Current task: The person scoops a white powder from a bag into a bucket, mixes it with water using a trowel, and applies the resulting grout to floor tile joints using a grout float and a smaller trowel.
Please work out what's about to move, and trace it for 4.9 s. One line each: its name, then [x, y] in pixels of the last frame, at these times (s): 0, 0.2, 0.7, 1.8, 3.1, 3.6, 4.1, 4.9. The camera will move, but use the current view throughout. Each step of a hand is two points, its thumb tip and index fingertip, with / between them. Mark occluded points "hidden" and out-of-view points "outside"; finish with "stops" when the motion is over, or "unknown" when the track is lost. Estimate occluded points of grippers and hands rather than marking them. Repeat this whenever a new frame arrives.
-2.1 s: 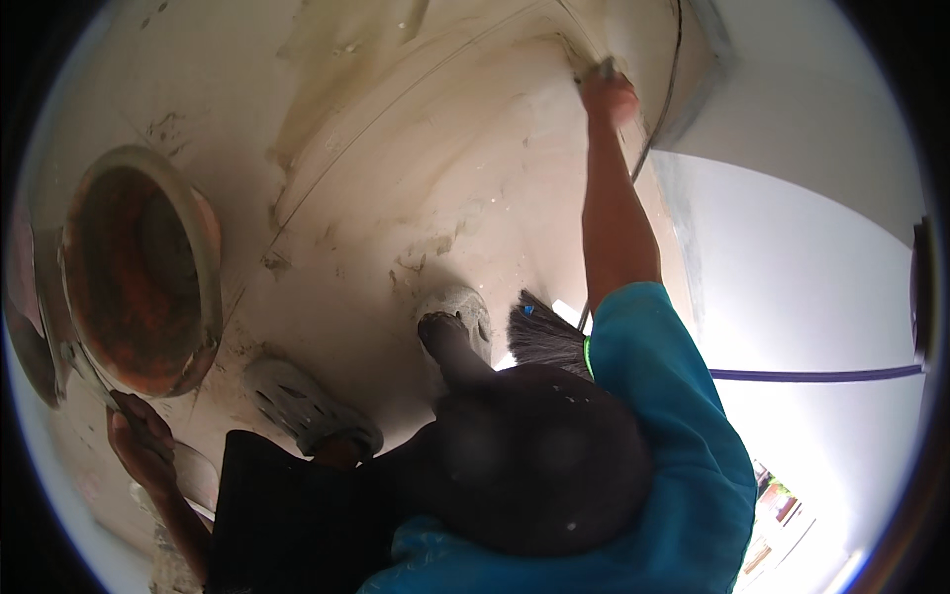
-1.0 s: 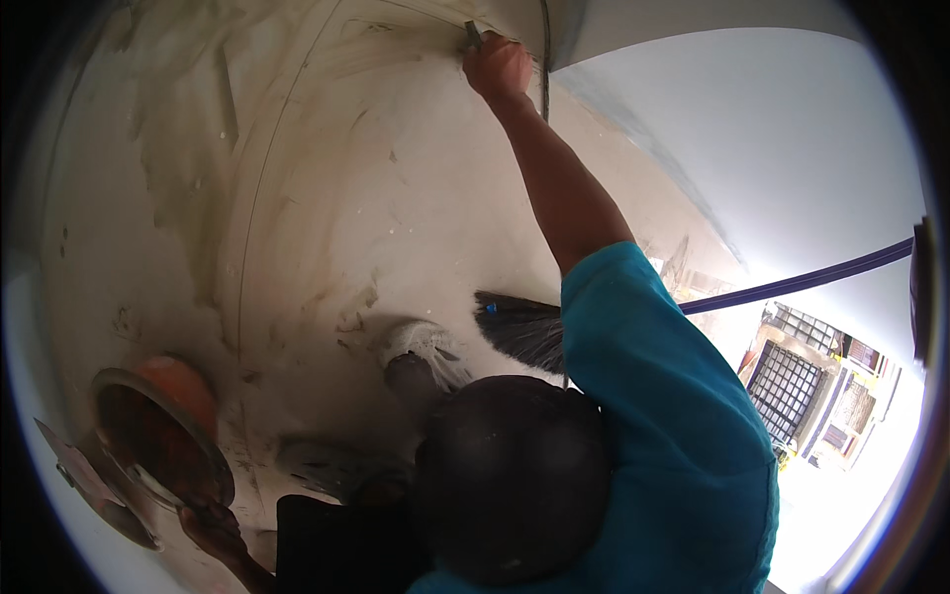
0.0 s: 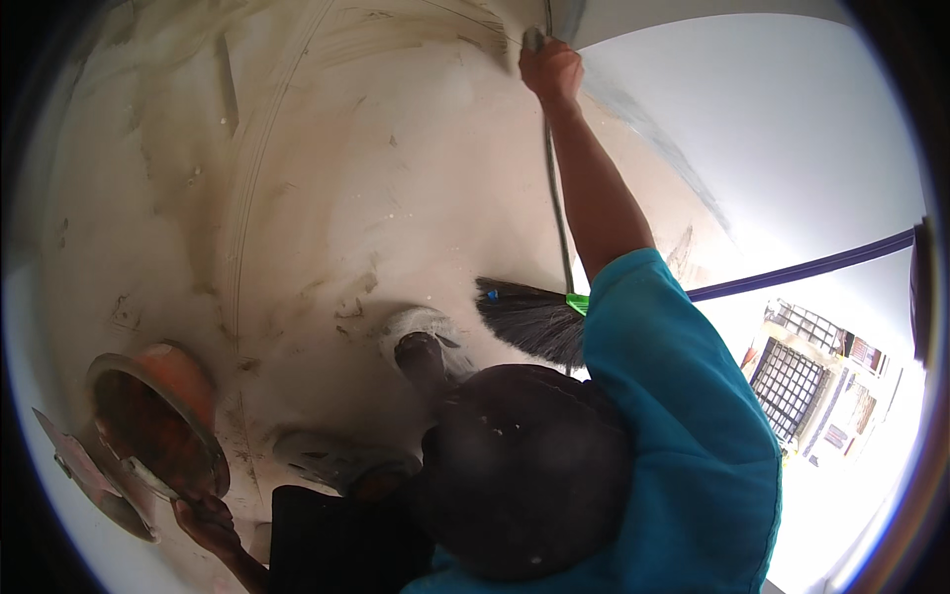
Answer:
small rectangular grout float: [533, 42] [503, 25] [469, 31] outside [190, 337] [183, 247] [208, 306] [208, 192]
small metal trowel (putty knife): [154, 480] [154, 489] [156, 492] [143, 489] [169, 535] [180, 538] [184, 538] [186, 530]
left hand: [166, 505]/[180, 494] [168, 506]/[186, 496] [167, 513]/[184, 504] [157, 506]/[172, 499] [184, 551]/[200, 541] [196, 553]/[210, 543] [204, 554]/[217, 544] [205, 546]/[218, 537]
right hand: [515, 49]/[526, 57] [493, 35]/[501, 42] [474, 48]/[469, 33] outside [192, 334]/[193, 319] [193, 249]/[188, 234] [215, 319]/[209, 299] [217, 202]/[210, 185]

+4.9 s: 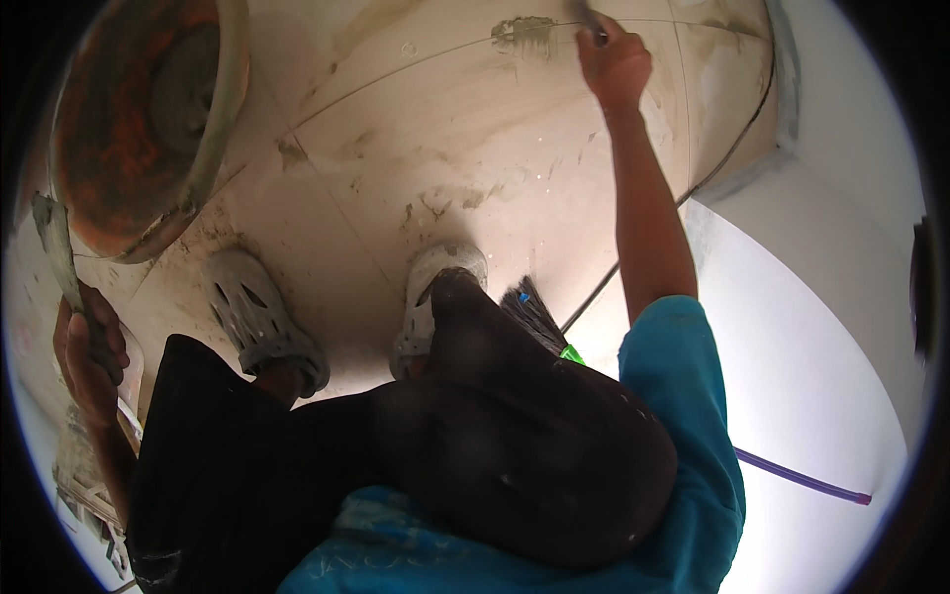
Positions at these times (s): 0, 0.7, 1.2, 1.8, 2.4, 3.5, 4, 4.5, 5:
small rectangular grout float: [585, 18] [600, 24] [641, 28] [691, 62] [461, 107] [461, 12] [367, 122] [208, 197] [424, 93]
small metal trowel (putty knife): [59, 252] [63, 238] [72, 220] [64, 225] [73, 253] [61, 270] [51, 270] hidden hidden
orange grout bucket: [148, 119] [148, 119] [148, 119] [148, 119] [148, 119] [148, 119] [148, 119] [110, 162] hidden
left hand: [69, 309]/[98, 307] [72, 299]/[103, 300] [77, 276]/[111, 286] [68, 282]/[98, 286] [100, 298]/[107, 305] [91, 301]/[72, 286] [81, 307]/[71, 291] unknown
right hand: [581, 32]/[590, 18] [603, 41]/[609, 25] [636, 39]/[644, 32] [681, 60]/[690, 59] [477, 120]/[487, 101] [459, 32]/[468, 10] [377, 131]/[387, 101] [243, 205]/[228, 179] [494, 103]/[489, 81]

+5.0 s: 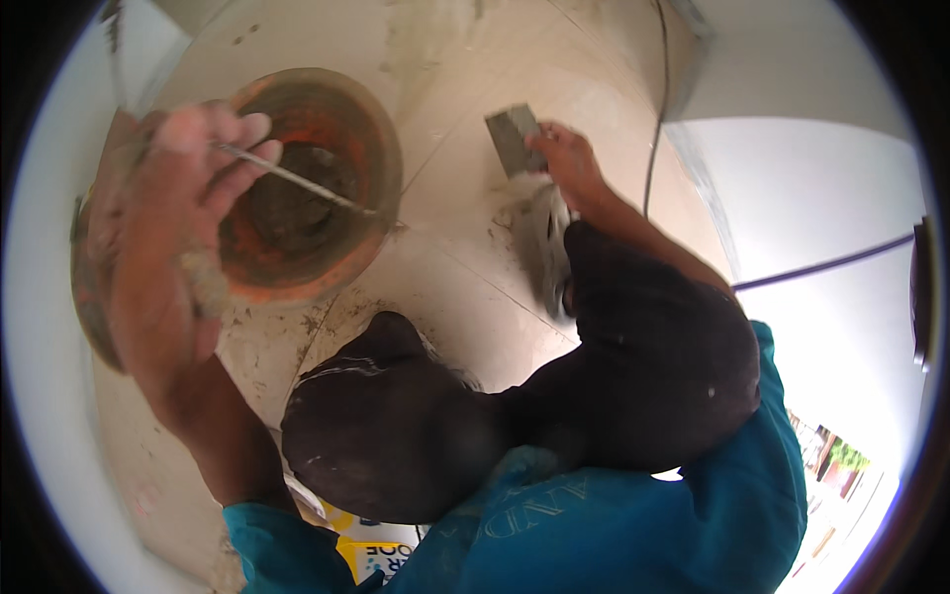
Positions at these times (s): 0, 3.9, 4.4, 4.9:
small rectangular grout float: [515, 140] [696, 65] [703, 72] [709, 80]
orange grout bucket: [297, 184] hidden hidden outside
right hand: [539, 132]/[531, 127] [698, 72]/[702, 70] [701, 78]/[706, 76] [704, 81]/[709, 79]

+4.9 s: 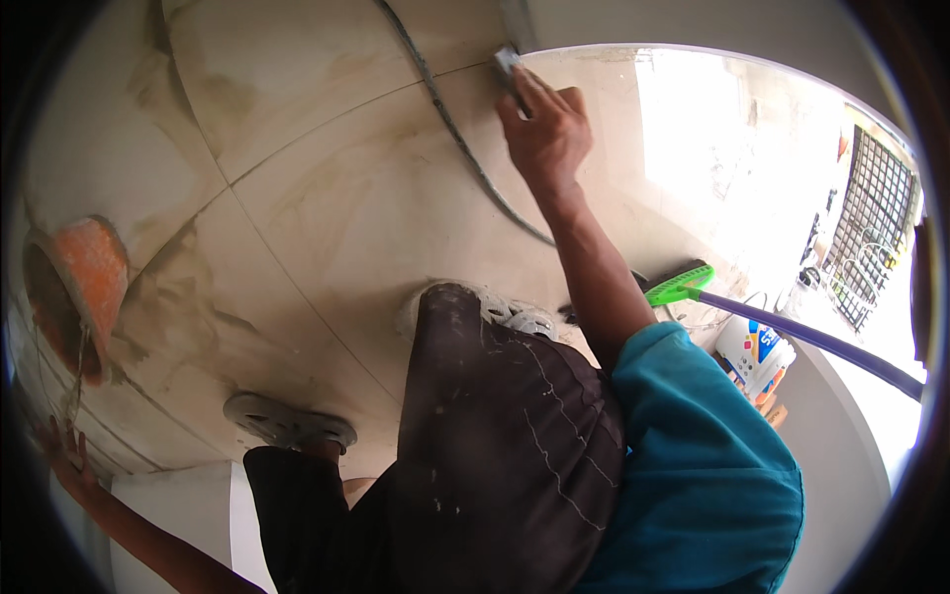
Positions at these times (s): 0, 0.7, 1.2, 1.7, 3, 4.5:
small rectangular grout float: [509, 70] [496, 65] [522, 80] [361, 117] [212, 302] hidden
small metal trowel (putty knife): hidden hidden [383, 198] [318, 245] [278, 553] [276, 563]
right hand: [500, 96]/[506, 71] [481, 83]/[489, 61] [530, 102]/[539, 83] [374, 120]/[389, 94] [227, 287]/[211, 303] [200, 440]/[193, 442]

